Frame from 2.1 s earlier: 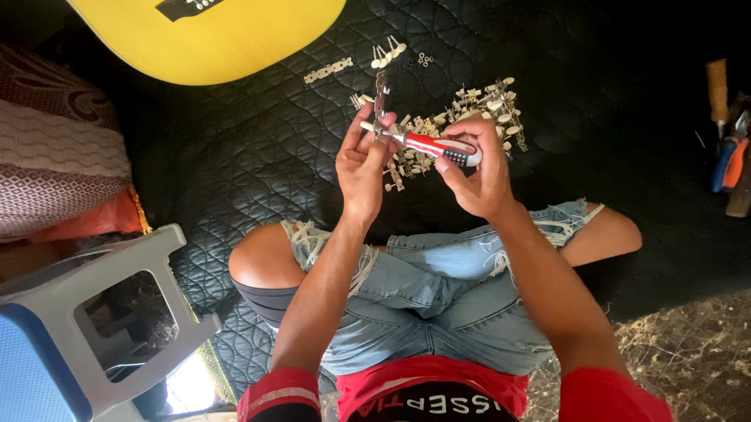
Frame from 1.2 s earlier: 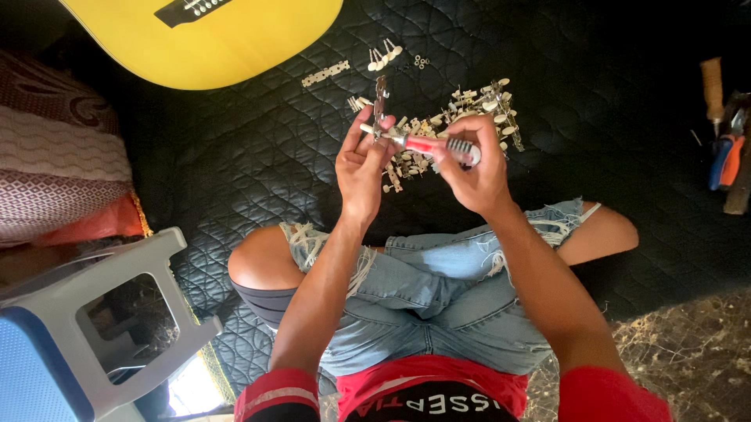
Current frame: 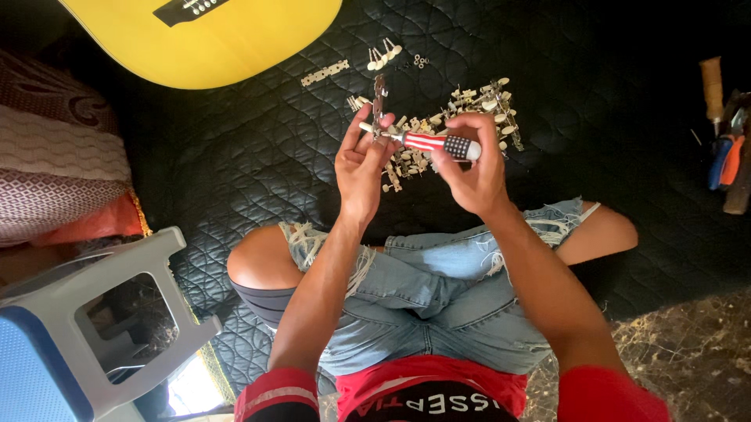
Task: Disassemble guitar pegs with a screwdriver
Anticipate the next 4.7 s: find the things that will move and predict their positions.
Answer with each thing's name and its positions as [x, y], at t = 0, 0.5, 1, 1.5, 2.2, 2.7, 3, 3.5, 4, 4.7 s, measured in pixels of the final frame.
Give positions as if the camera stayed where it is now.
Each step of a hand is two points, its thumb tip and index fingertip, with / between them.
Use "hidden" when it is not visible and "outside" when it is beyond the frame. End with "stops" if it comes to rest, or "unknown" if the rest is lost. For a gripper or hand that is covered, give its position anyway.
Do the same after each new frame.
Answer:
stars-and-stripes screwdriver: [434, 144] [467, 138] [450, 154] [452, 153] [452, 150] [450, 158] [448, 156] [454, 149] [455, 147] [412, 65]
metal tuner mounting plate: [379, 108] [381, 104] [409, 121] [419, 133] [425, 132] [423, 133] [423, 133] [422, 135] [429, 132] [314, 92]
white string roller post: [366, 127] [372, 129] [384, 137] [397, 144] [400, 146] [399, 146] [400, 146] [400, 148] [404, 148] [309, 121]
left hand: [384, 138]/[366, 107] [384, 139]/[373, 109] [395, 142]/[398, 120] [405, 148]/[408, 130] [407, 153]/[409, 133] [406, 152]/[409, 135] [405, 154]/[408, 134] [406, 154]/[409, 135] [410, 153]/[414, 135] [316, 126]/[314, 103]
right hand: [437, 153]/[453, 124] [466, 138]/[471, 119] [425, 153]/[431, 144] [421, 154]/[435, 144] [420, 157]/[433, 145] [421, 157]/[435, 147] [426, 154]/[434, 146] [429, 151]/[433, 143] [432, 138]/[434, 134] [406, 73]/[417, 72]

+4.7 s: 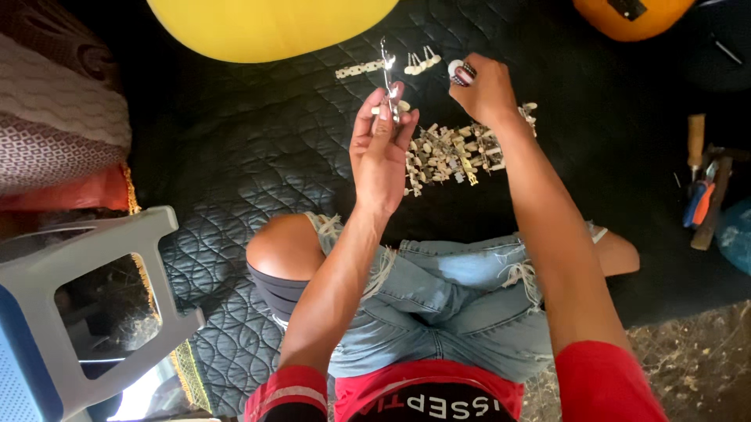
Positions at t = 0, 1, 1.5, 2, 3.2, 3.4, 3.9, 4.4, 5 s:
stars-and-stripes screwdriver: [460, 74] [498, 128] [493, 153] [489, 154] [498, 154] [514, 147] [525, 124] [474, 56] [468, 60]
metal tuner mounting plate: [388, 82] [437, 99] [471, 123] [477, 129] [476, 128] [473, 130] [387, 88] [364, 75] [370, 73]
white string roller post: [377, 110] [415, 118] [441, 140] [448, 144] [444, 145] [441, 145] [373, 121] [350, 113] [352, 112]
tuning key with cream knob: [402, 105] [440, 120] hidden hidden hidden hidden hidden hidden hidden
left hand: [386, 116]/[383, 93] [419, 122]/[423, 98] [450, 145]/[453, 126] [459, 150]/[457, 129] [456, 146]/[455, 134] [452, 143]/[452, 129] [379, 118]/[375, 100] [356, 111]/[350, 90] [359, 109]/[351, 88]
right hand: [452, 80]/[463, 81] [462, 133]/[463, 120] [467, 157]/[473, 150] [467, 155]/[474, 150] [477, 150]/[481, 143] [489, 149]/[494, 140] [497, 125]/[504, 117] [468, 63]/[474, 61] [460, 75]/[459, 71]

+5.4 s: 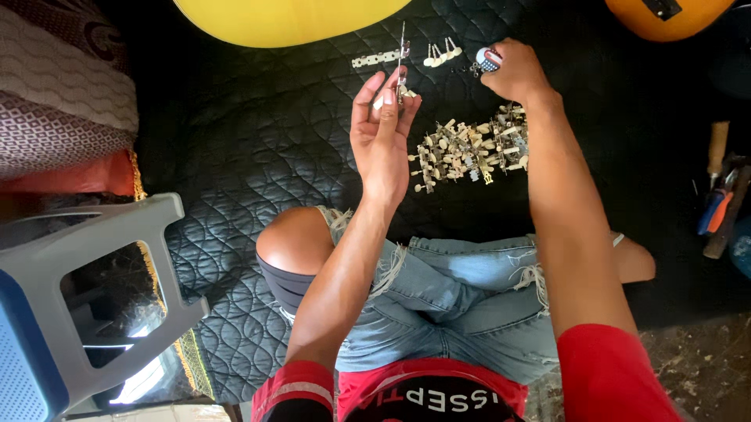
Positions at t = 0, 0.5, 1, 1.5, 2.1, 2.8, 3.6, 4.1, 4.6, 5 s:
stars-and-stripes screwdriver: [488, 60] [520, 136] [528, 156] [533, 153] [548, 126] [428, 76] [415, 90] [468, 95] [518, 155] [531, 157]
metal tuner mounting plate: [400, 66] [461, 89] [486, 146] [489, 162] [472, 129] [334, 57] [348, 53] [377, 59] [477, 107] [492, 110]
white string roller post: [378, 103] hidden hidden hidden hidden hidden hidden [422, 93] stops
tuning key with cream knob: hidden hidden hidden [493, 180] [471, 150] [366, 93] [380, 91] [404, 98] [481, 148] [498, 149]
left hand: [387, 101]/[380, 78] [434, 112]/[440, 94] [477, 140]/[489, 130] [483, 152]/[490, 135] [454, 125]/[466, 113] [341, 94]/[343, 76] [354, 91]/[357, 78] [379, 93]/[385, 80] [464, 135]/[475, 123] [486, 151]/[484, 121]
right hand: [482, 72]/[486, 59] [493, 139]/[492, 117] [495, 158]/[503, 140] [511, 157]/[507, 138] [512, 133]/[515, 116] [419, 81]/[434, 82] [413, 100]/[410, 87] [449, 111]/[451, 83] [490, 161]/[496, 139] [506, 159]/[512, 145]

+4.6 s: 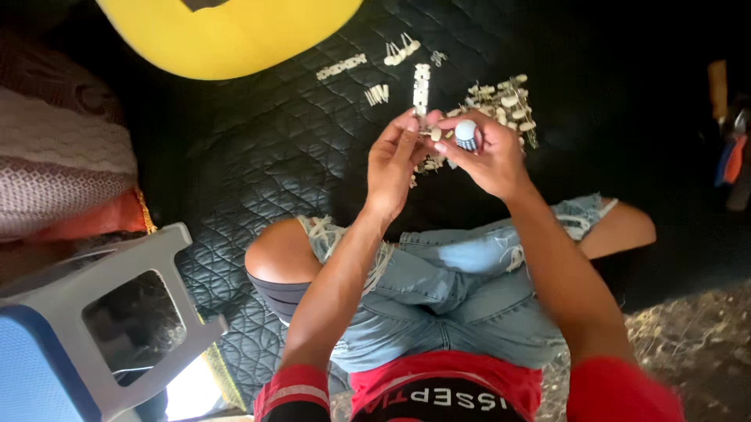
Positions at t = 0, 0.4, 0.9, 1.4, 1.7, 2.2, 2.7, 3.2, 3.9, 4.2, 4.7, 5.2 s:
stars-and-stripes screwdriver: [466, 136] [480, 136] [482, 145] [486, 144] [490, 138] [493, 134] [479, 150] [485, 142] [481, 142] [481, 144] [503, 128] [480, 92]
metal tuner mounting plate: [420, 96] [433, 97] [430, 98] [438, 99] [442, 100] [445, 108] [437, 104] [447, 112] [448, 107] [448, 105] [376, 79] [316, 83]
tuning key with cream knob: [433, 135] [446, 134] [449, 137] [453, 135] [456, 135] [460, 139] [452, 141] [455, 144] [453, 139] [453, 138] [468, 119] [443, 88]
left hand: [413, 126]/[423, 112] [434, 138]/[430, 108] [426, 140]/[427, 111] [435, 140]/[433, 110] [442, 142]/[437, 109] [441, 151]/[436, 118] [433, 147]/[430, 117] [439, 152]/[435, 119] [431, 148]/[431, 121] [434, 146]/[434, 119] [386, 123]/[386, 99] [330, 120]/[326, 101]
right hand: [439, 147]/[441, 124] [454, 142]/[458, 127] [455, 141]/[459, 127] [461, 137]/[463, 127] [466, 134]/[466, 128] [464, 136]/[465, 129] [458, 144]/[459, 128] [459, 140]/[465, 141] [456, 144]/[459, 133] [452, 140]/[456, 131] [474, 125]/[478, 117] [450, 93]/[456, 84]

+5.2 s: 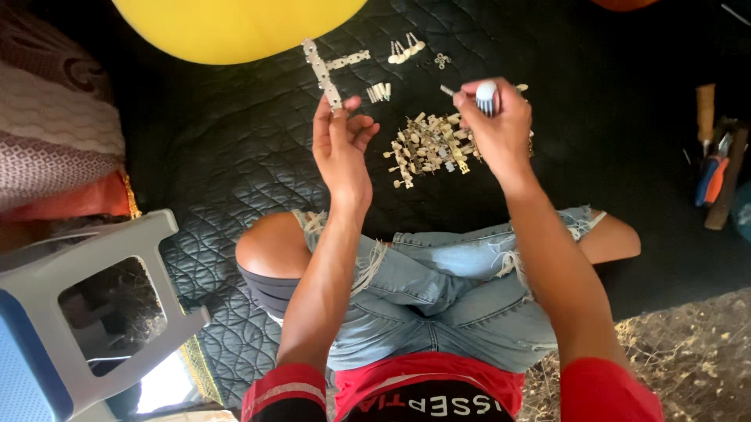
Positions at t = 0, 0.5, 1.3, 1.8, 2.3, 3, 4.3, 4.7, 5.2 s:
stars-and-stripes screwdriver: [486, 98] [444, 29] [449, 40] [494, 139] [546, 114] [569, 104] [555, 101] stops
metal tuner mounting plate: [323, 75] [288, 71] [286, 64] [309, 62] [289, 92] [357, 68] [353, 78] stops
tuning key with cream knob: [449, 91] [428, 40] stops
left hand: [335, 114]/[331, 94] [303, 109]/[298, 93] [302, 105]/[299, 85] [324, 103]/[316, 82] [313, 107]/[298, 98] [349, 90]/[349, 85] [329, 80]/[329, 81] [326, 84]/[329, 79] [323, 83]/[326, 79]
right hand: [457, 97]/[463, 89] [429, 37]/[441, 41] [434, 45]/[434, 40] [468, 141]/[471, 133] [518, 109]/[522, 105] [542, 99]/[550, 93] [530, 97]/[537, 91] [533, 93]/[537, 90] [534, 92]/[535, 90]

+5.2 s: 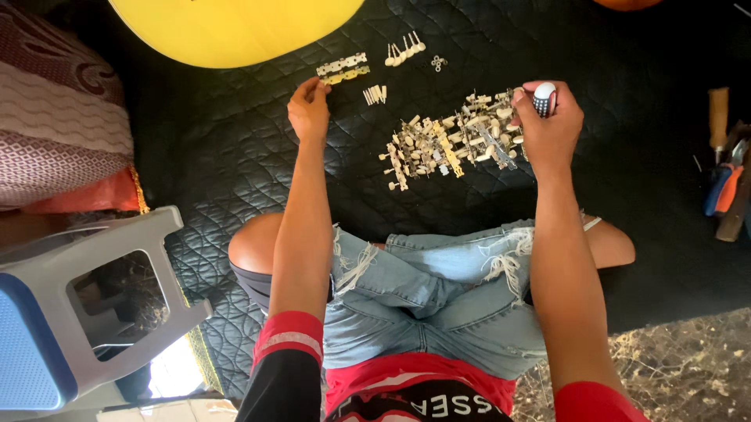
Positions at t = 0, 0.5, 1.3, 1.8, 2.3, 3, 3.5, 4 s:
stars-and-stripes screwdriver: [543, 100] [546, 101] [551, 101] [541, 101] [537, 101] [476, 134] [470, 139] [470, 142]
three-peg tuner assembly: [397, 166] [397, 166] [397, 166] [397, 166] [398, 168] [437, 130] stops
left hand: [316, 83]/[320, 78] [327, 90]/[324, 82] [372, 74]/[371, 51] [390, 150]/[394, 149] [395, 164]/[390, 166] [427, 140]/[430, 118] [428, 140]/[434, 122] [425, 135]/[418, 104]
right hand: [519, 91]/[522, 89] [521, 95]/[526, 89] [526, 93]/[530, 90] [517, 97]/[521, 93] [512, 96]/[518, 93] [456, 138]/[453, 122] [443, 146]/[448, 123] [443, 140]/[448, 123]

